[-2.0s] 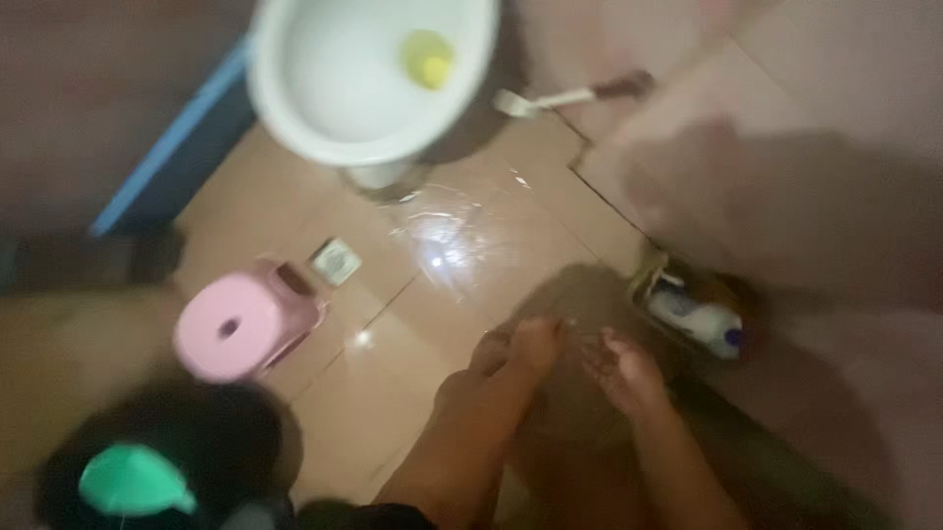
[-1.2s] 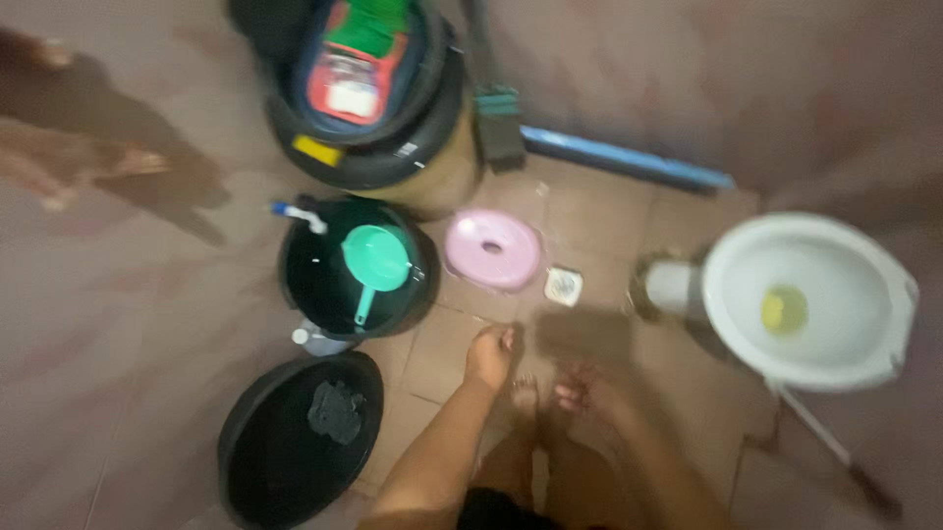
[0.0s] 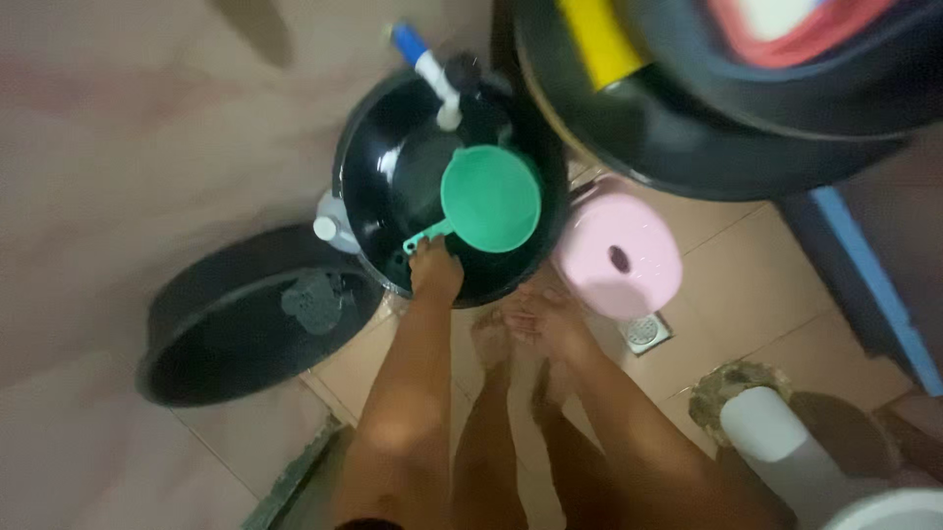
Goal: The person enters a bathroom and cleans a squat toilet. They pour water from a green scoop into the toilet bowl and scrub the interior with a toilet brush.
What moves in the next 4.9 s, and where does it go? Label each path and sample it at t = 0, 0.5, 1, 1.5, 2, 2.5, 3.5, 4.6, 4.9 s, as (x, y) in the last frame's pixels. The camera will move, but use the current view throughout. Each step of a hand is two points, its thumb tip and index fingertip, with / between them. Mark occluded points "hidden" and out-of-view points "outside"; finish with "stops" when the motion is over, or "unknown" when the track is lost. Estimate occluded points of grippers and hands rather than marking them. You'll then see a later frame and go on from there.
green plastic water scoop: (489, 200) (495, 189) (489, 218) (544, 328) (625, 420) (634, 443) (653, 418) (638, 418) (609, 399)
left hand: (454, 262)/(441, 237) (457, 240)/(446, 225) (474, 276)/(460, 271) (511, 407)/(517, 388) (563, 379)/(552, 364) (593, 427)/(587, 406) (604, 490)/(604, 480) (614, 457)/(616, 439) (604, 438)/(602, 440)
right hand: (526, 296)/(520, 292) (554, 292)/(533, 292) (530, 303)/(526, 296) (561, 373)/(544, 368) (668, 477)/(656, 479) (675, 506)/(661, 515) (636, 425)/(633, 420) (657, 465)/(648, 459) (665, 460)/(647, 449)

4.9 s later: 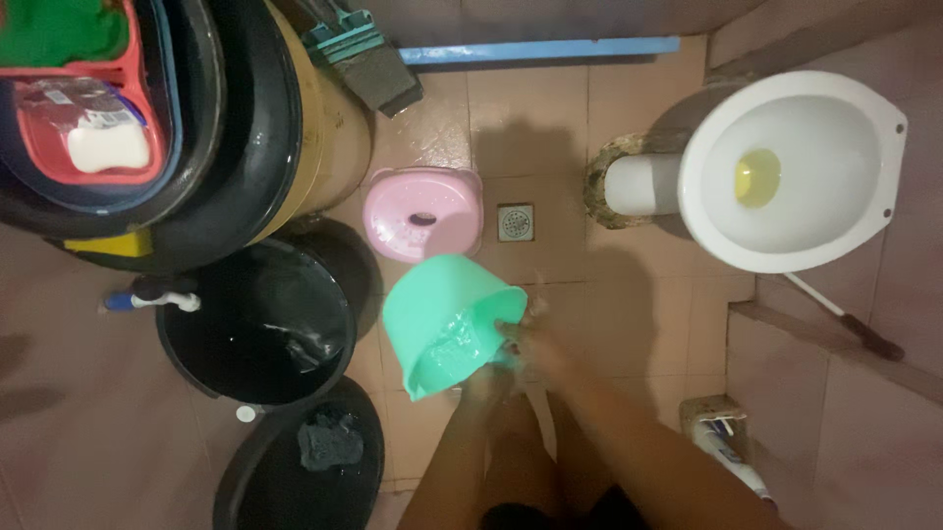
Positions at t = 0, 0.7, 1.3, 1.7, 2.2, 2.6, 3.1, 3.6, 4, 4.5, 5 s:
green plastic water scoop: (451, 322) (506, 251) (508, 242) (482, 252) (316, 328) (294, 330) (296, 302) (278, 341) (283, 410) (409, 380) (405, 277)
left hand: (494, 338)/(505, 338) (527, 321)/(509, 292) (519, 317)/(521, 313) (493, 326)/(502, 331) (341, 392)/(338, 379) (295, 401)/(282, 376) (304, 402)/(313, 397) (325, 405)/(329, 393) (355, 406)/(361, 402) (395, 400)/(389, 402) (405, 406)/(399, 396)
right hand: (501, 321)/(497, 324) (539, 324)/(521, 312) (539, 285)/(530, 289) (498, 306)/(488, 317) (361, 362)/(371, 354) (317, 356)/(323, 343) (332, 334)/(330, 308) (332, 367)/(336, 347) (372, 427)/(356, 393) (495, 406)/(487, 371) (463, 329)/(472, 320)

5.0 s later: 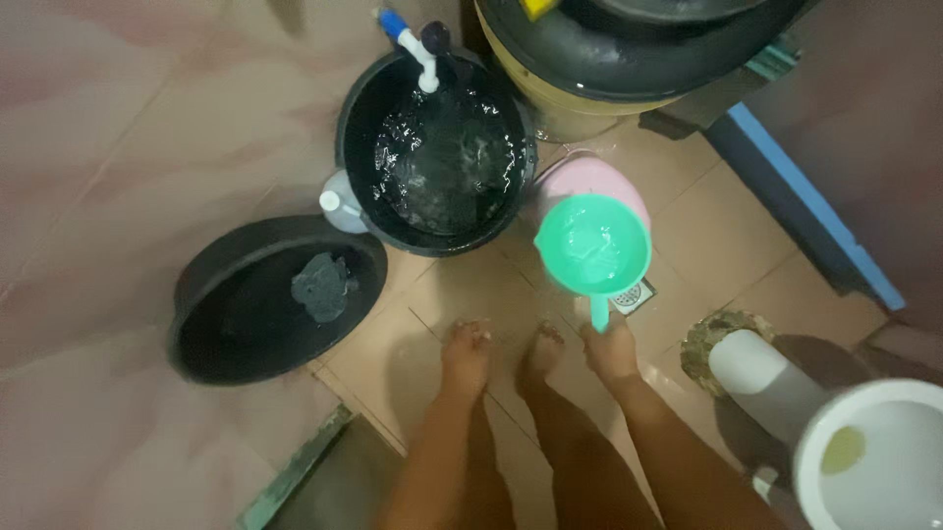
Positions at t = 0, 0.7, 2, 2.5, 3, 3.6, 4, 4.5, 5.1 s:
green plastic water scoop: (594, 246) (601, 226) stops
translucent plastic jug: (343, 205) (343, 205) (353, 207) (363, 209) (363, 209) (363, 209) (363, 209) (363, 210) (421, 322)
white jug cap: (330, 200) (330, 200) (341, 216) (345, 210) (345, 210) (345, 210) (345, 210) (354, 217) (399, 325)
shallow black basin: (277, 302) (277, 302) (277, 302) (282, 295) (280, 351) (265, 355) (267, 347) stops
left hand: (482, 333)/(476, 320) (398, 284)/(395, 283) (370, 228)/(371, 225) (232, 292)/(202, 298) (230, 368)/(211, 384) (209, 387)/(194, 401) (295, 311)/(275, 300) (389, 236)/(392, 231) (427, 353)/(437, 355)
right hand: (584, 327)/(592, 328) (567, 279)/(590, 276) (425, 282)/(422, 244) (401, 292)/(401, 248) (361, 340)/(349, 298) (358, 343)/(350, 303) (380, 322)/(370, 282) (423, 294)/(415, 262) (435, 358)/(429, 337)

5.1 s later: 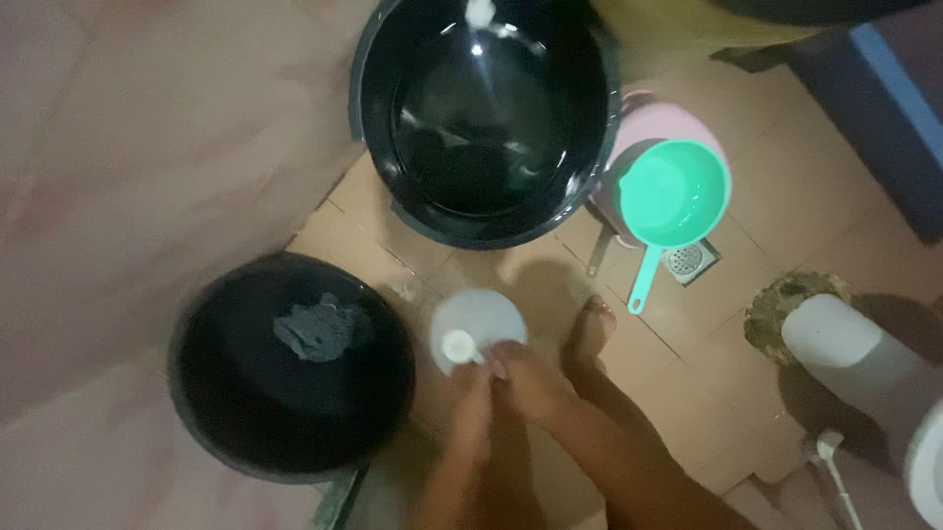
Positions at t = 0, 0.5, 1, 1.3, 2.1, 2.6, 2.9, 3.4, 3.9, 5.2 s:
translucent plastic jug: (477, 333) (665, 354) (799, 349) (821, 349) (806, 349) (788, 373) (792, 374) (800, 377) (806, 377) (789, 338)
white jug cap: (458, 346) (657, 356) hidden hidden (700, 229) (714, 223) (732, 221) (735, 220) (707, 224) (758, 243)
left hand: (484, 364)/(493, 363) (638, 387)/(612, 346) (810, 323)/(740, 275) (808, 326)/(870, 298) (667, 246)/(664, 207) (673, 242)/(678, 201) (677, 241)/(682, 203) (682, 244)/(676, 207) (667, 243)/(668, 198) (724, 269)/(719, 225)
right hand: (498, 374)/(487, 348) (632, 382)/(636, 373) (732, 341)/(738, 328) (758, 323)/(764, 309) (752, 274)/(764, 288) (728, 283)/(735, 294) (726, 288)/(731, 291) (731, 290)/(732, 293) (735, 279)/(736, 285) (735, 283)/(748, 294)

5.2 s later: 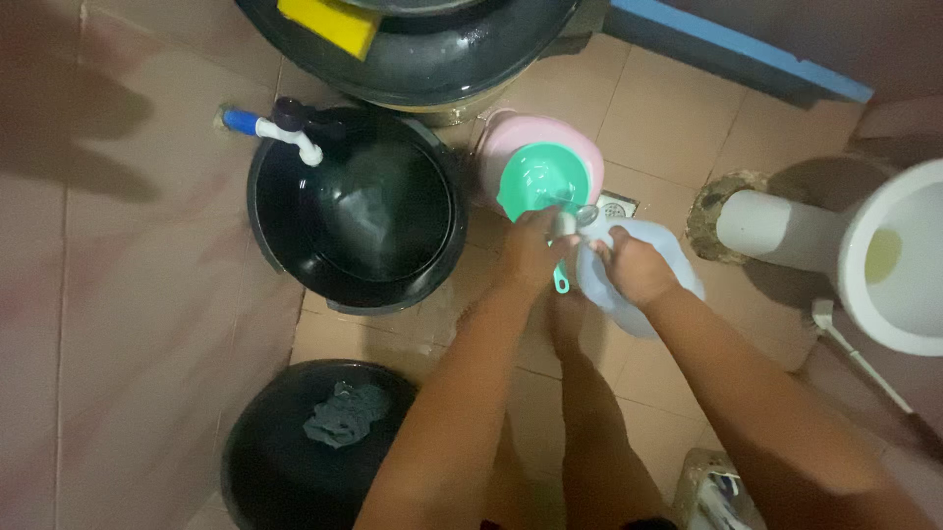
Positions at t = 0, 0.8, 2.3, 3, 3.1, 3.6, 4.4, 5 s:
green plastic water scoop: (544, 183) (544, 183) (544, 183) (552, 184) (557, 184) (554, 204) (847, 425) outside
translucent plastic jug: (637, 274) (621, 294) (391, 346) (318, 303) (322, 305) (348, 308) (348, 308) hidden
white jug cap: (564, 224) hidden (357, 376) (299, 332) (310, 327) (323, 317) hidden hidden
left hand: (573, 243)/(558, 210) (589, 262)/(561, 243) (385, 357)/(391, 354) (328, 322)/(333, 317) (337, 318)/(339, 311) (385, 345)/(392, 344) (609, 294)/(601, 318) (800, 318)/(781, 312)
right hand: (593, 246)/(612, 247) (603, 306)/(577, 276) (434, 370)/(412, 346) (544, 256)/(589, 223) (549, 255)/(586, 231) (555, 273)/(564, 275) (810, 492)/(799, 476) outside

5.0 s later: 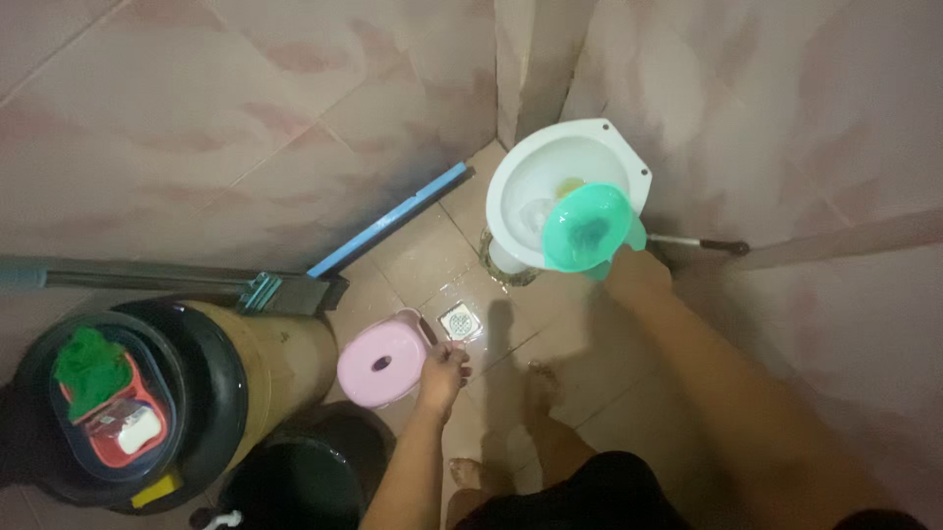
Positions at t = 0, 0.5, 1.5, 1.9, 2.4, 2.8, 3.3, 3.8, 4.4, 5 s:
green plastic water scoop: (591, 230) (538, 207) (564, 231) (575, 231) (587, 227) (583, 213) (505, 175) (567, 107) (500, 83) (506, 208)
left hand: (461, 350)/(464, 349) (545, 250)/(559, 258) (524, 273)/(541, 285) (535, 277)/(549, 291) (543, 268)/(555, 283) (547, 257)/(549, 264) (509, 221)/(456, 181) (565, 162)/(507, 120) (499, 150)/(437, 110) (479, 294)/(437, 214)
right hand: (614, 270)/(621, 261) (562, 300)/(565, 257) (545, 266)/(521, 240) (544, 266)/(532, 232) (554, 265)/(545, 241) (564, 224)/(557, 201) (650, 226)/(649, 210) (679, 228)/(676, 215) (635, 238)/(625, 237) (535, 250)/(522, 258)

